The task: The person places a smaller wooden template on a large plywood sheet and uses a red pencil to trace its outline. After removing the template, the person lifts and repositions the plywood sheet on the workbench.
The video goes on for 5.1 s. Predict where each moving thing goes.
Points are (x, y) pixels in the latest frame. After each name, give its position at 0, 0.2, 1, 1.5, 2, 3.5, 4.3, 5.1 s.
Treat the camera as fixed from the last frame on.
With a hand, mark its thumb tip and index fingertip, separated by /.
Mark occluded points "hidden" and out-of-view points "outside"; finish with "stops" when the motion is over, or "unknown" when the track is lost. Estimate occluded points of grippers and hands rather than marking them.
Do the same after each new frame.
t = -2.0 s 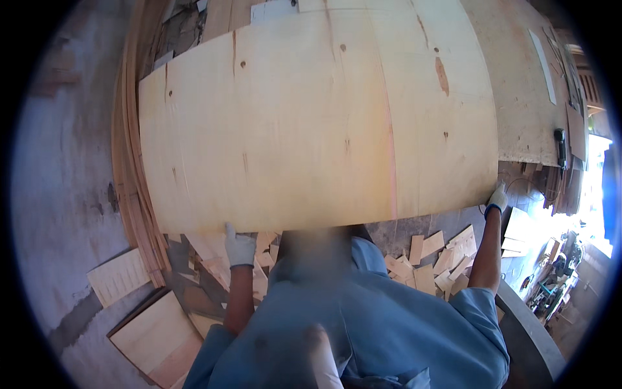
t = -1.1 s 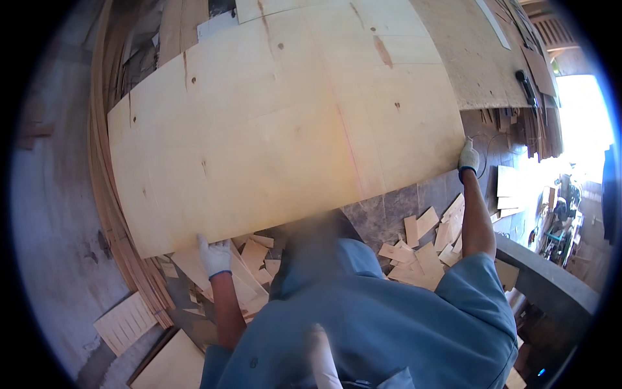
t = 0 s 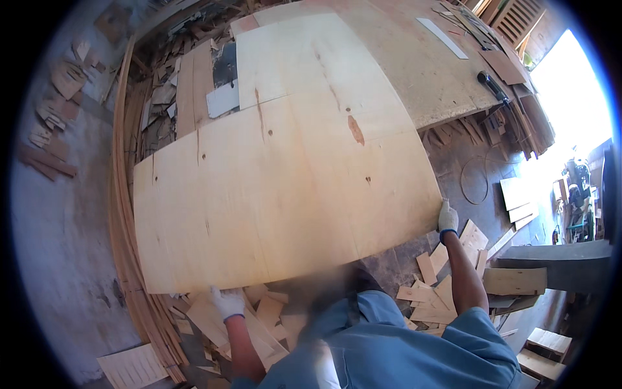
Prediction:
L-shaped plywood sheet: (292, 156) (292, 154) (293, 155) (293, 163) (294, 178) (412, 232) (304, 188) (303, 179)
left hand: (210, 286)/(219, 279) (215, 284)/(224, 275) (222, 286)/(229, 275) (219, 281)/(226, 271) (217, 288)/(223, 278) (112, 336)/(116, 302) (238, 305)/(244, 296) (353, 282)/(359, 273)
right hand: (446, 199)/(438, 213) (446, 201)/(440, 215) (436, 184)/(430, 196) (435, 182)/(430, 193) (437, 197)/(433, 208) (553, 160)/(536, 140) (446, 214)/(441, 222) (432, 226)/(427, 231)

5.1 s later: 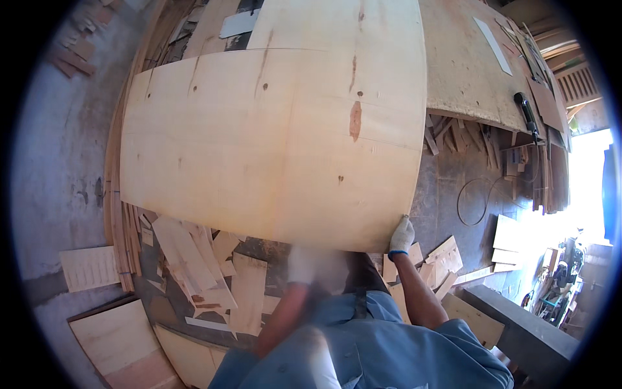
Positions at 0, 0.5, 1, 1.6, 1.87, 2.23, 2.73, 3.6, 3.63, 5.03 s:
L-shaped plywood sheet: (287, 117) (282, 117) (287, 133) (314, 158) (317, 158) (322, 159) (327, 157) (324, 154) (322, 155) (331, 152)
left hand: (297, 239)/(309, 232) (210, 222)/(220, 217) (247, 239)/(254, 233) (346, 267)/(350, 257) (362, 260)/(365, 252) (363, 266)/(368, 258) (239, 309)/(236, 309) (262, 327)/(267, 320) (263, 327)/(268, 320) (250, 272)/(248, 264)
right hand: (405, 218)/(398, 222) (404, 213)/(392, 214) (419, 200)/(413, 204) (468, 140)/(468, 140) (461, 133)/(470, 125) (471, 123)/(472, 118) (475, 119)/(478, 116) (391, 274)/(378, 274) (386, 279)/(373, 279) (425, 281)/(414, 274)

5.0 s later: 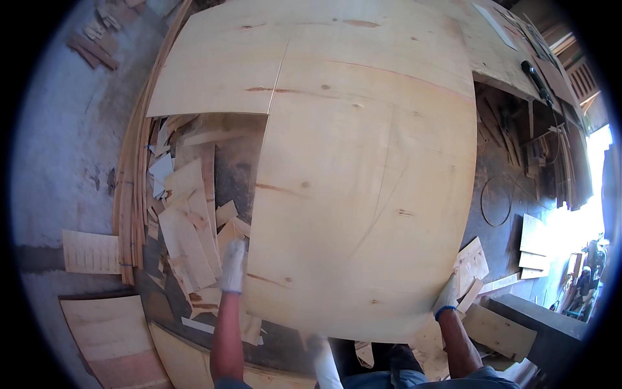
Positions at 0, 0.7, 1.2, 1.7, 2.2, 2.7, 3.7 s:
L-shaped plywood sheet: (340, 112) (346, 161) (320, 131) (303, 118) (273, 120) (282, 119) (245, 113)
left hand: (242, 245)/(242, 240) (297, 311)/(297, 312) (265, 265)/(277, 260) (246, 255)/(256, 252) (205, 255)/(215, 254) (205, 255)/(214, 253) (187, 220)/(201, 222)
right hand: (454, 272)/(440, 267) (486, 277)/(478, 278) (477, 227)/(464, 236) (475, 253)/(471, 257) (451, 288)/(446, 295) (444, 291)/(442, 292) (412, 281)/(413, 287)

